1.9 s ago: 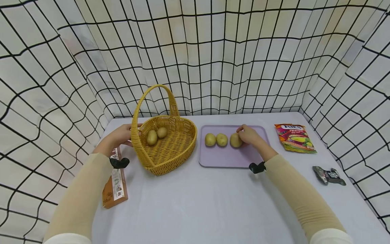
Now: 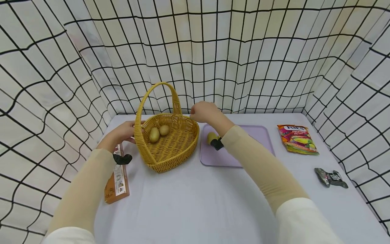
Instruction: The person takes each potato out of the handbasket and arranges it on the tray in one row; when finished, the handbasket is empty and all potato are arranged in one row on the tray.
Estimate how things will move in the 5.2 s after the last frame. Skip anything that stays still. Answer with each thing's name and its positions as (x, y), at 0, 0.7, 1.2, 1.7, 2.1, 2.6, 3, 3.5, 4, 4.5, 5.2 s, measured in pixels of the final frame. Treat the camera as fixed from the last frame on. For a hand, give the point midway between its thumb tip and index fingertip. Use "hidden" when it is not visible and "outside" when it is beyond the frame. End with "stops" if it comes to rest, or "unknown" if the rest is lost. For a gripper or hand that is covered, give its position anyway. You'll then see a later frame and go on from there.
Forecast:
right hand: (184, 116) (170, 123) (160, 122) (156, 120) (155, 123) (155, 124) (159, 125) (157, 127) (157, 128) (158, 124) (159, 122)

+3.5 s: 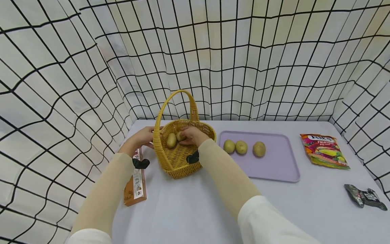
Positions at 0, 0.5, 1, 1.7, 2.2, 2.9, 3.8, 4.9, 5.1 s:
small brownish potato: (181, 136) (181, 136) (182, 134) (185, 131) (190, 130) (207, 131) (235, 135) (274, 147) (273, 148)
right hand: (174, 132) (174, 132) (175, 129) (177, 127) (182, 127) (198, 129) (226, 134) (263, 144) (263, 145)

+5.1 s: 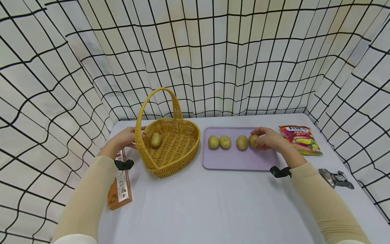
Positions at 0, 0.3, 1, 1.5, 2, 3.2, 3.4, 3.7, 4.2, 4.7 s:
right hand: (245, 139) (242, 140) (241, 139) (242, 135) (237, 128) (187, 111) (181, 112) (171, 116) (164, 123) (159, 128)

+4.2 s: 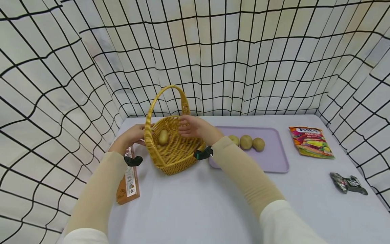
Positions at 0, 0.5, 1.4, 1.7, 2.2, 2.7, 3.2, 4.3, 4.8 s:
oblong yellowish potato: (163, 137) (163, 137) (161, 138) (162, 139) (160, 135) (172, 131) (177, 134) (200, 134) (219, 134)
right hand: (173, 121) (167, 125) (156, 130) (153, 133) (156, 130) (160, 125) (164, 128) (187, 128) (205, 127)

